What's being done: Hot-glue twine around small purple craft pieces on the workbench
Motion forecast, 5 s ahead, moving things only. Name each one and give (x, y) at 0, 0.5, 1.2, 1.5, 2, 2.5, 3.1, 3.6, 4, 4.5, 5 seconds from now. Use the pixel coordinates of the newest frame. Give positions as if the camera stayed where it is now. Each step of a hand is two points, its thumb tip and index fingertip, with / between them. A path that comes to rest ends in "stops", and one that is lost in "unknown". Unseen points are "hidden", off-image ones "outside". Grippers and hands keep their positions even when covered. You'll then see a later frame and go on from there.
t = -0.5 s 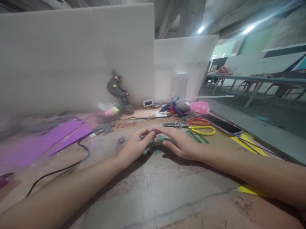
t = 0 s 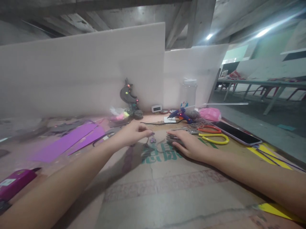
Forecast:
small purple craft piece: (158, 141) (152, 140) (152, 140) (152, 140) (152, 140) (161, 145) (165, 150) stops
short length of gray twine: (164, 145) (164, 145) (164, 145) (164, 145) (164, 145) hidden hidden (170, 150) stops
left hand: (152, 133)/(148, 139) (132, 127)/(133, 127) (121, 133)/(123, 132) (122, 135)/(123, 134) (146, 130)/(148, 128) (159, 143)/(164, 140) (165, 151)/(165, 153) (165, 154)/(167, 154) (165, 153)/(166, 153) (164, 152)/(166, 153) (164, 150)/(166, 151)
right hand: (174, 143)/(168, 133) (175, 144)/(168, 135) (174, 144)/(168, 137) (174, 144)/(168, 136) (172, 148)/(169, 143) (174, 143)/(172, 144) (176, 139)/(170, 139) (172, 148)/(173, 151) (173, 145)/(172, 145) (172, 149)/(172, 151) (173, 147)/(172, 149)

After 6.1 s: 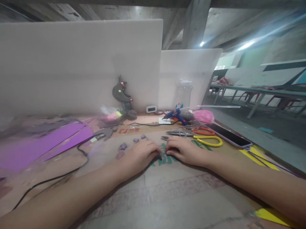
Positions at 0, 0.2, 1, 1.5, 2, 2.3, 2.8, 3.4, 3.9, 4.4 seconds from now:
short length of gray twine: (164, 152) (164, 151) (166, 150) (166, 151) (165, 151) (164, 147) (166, 156) (164, 158) (165, 154) (160, 167)
left hand: (158, 154)/(161, 154) (157, 151)/(161, 152) (159, 156)/(162, 158) (163, 158)/(164, 159) (164, 157)/(163, 157) (161, 148)/(159, 149) (166, 160)/(164, 158) (164, 155)/(162, 154) (165, 155)/(162, 154) (166, 160)/(166, 161)
right hand: (166, 152)/(167, 154) (168, 149)/(166, 149) (170, 143)/(169, 147) (170, 146)/(170, 149) (170, 146)/(170, 150) (171, 144)/(171, 147) (168, 153)/(171, 157) (172, 142)/(173, 147) (170, 147)/(172, 150) (171, 142)/(173, 146)

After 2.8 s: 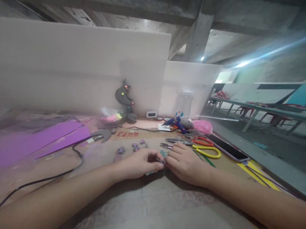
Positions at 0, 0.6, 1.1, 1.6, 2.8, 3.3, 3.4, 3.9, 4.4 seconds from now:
blue hot glue gun: (175, 122) (175, 122) (175, 122) (175, 122) (175, 122) (174, 122) (173, 122) (180, 125) (181, 142)
small purple craft piece: (163, 163) (161, 159) (161, 158) (163, 164) (157, 150) (156, 147) (155, 147) (154, 146) (152, 144)
short length of gray twine: (164, 164) (162, 167) (164, 161) (158, 176) (165, 156) (165, 158) (164, 158) (162, 155) (158, 151)
left hand: (165, 168)/(162, 166) (164, 163)/(161, 162) (165, 163)/(161, 161) (165, 168)/(165, 169) (157, 150)/(158, 151) (156, 148)/(155, 150) (156, 149)/(155, 150) (155, 146)/(153, 151) (154, 143)/(152, 147)
right hand: (167, 161)/(169, 166) (171, 150)/(172, 155) (170, 155)/(171, 159) (171, 150)/(172, 154) (177, 136)/(177, 132) (174, 129)/(177, 126) (173, 128)/(176, 126) (174, 131)/(172, 131) (177, 151)/(177, 153)

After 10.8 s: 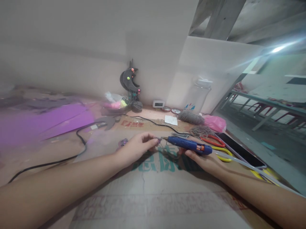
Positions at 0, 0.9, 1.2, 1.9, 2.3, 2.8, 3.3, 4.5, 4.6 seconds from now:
blue hot glue gun: (189, 145) (195, 116) (182, 115) stops
small purple craft piece: (159, 141) (159, 141) (159, 141) (162, 147) (164, 149) (164, 151) (165, 153) (161, 144) (161, 144)
short length of gray twine: (165, 148) (168, 153) (167, 152) (170, 155) (167, 149) (169, 149) (168, 156) (165, 146) (165, 146)
left hand: (159, 140)/(157, 143) (161, 140)/(157, 143) (161, 140)/(157, 144) (163, 147)/(161, 149) (164, 149)/(161, 151) (165, 152)/(163, 153) (165, 153)/(163, 154) (162, 143)/(158, 146) (162, 144)/(159, 147)
right hand: (183, 150)/(184, 153) (193, 119)/(192, 122) (181, 118)/(183, 121) (178, 132)/(172, 125) (167, 144)/(163, 143) (169, 144)/(164, 133) (167, 149)/(163, 149) (170, 143)/(168, 146) (169, 144)/(168, 147)

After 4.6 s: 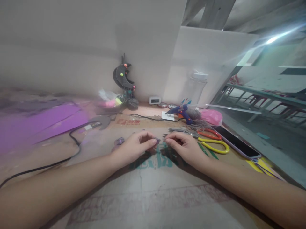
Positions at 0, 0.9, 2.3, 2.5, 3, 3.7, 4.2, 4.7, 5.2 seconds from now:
small purple craft piece: (157, 141) (158, 144) (160, 146) stops
short length of gray twine: (162, 142) (163, 146) (162, 147) (162, 148) (162, 148) (162, 149) (162, 148) (162, 147) (163, 144)
left hand: (158, 140)/(155, 144) (159, 143)/(157, 146) (161, 147)/(159, 149) (161, 146)/(159, 150) (162, 149)/(160, 149) (160, 148)/(158, 152) stops
right hand: (166, 140)/(164, 143) (167, 145)/(165, 147) (164, 146)/(166, 147) (164, 146)/(165, 147) (164, 146)/(163, 149) (165, 146)/(162, 151) (170, 147)/(163, 151) (170, 147)/(164, 150) (169, 144)/(164, 141)

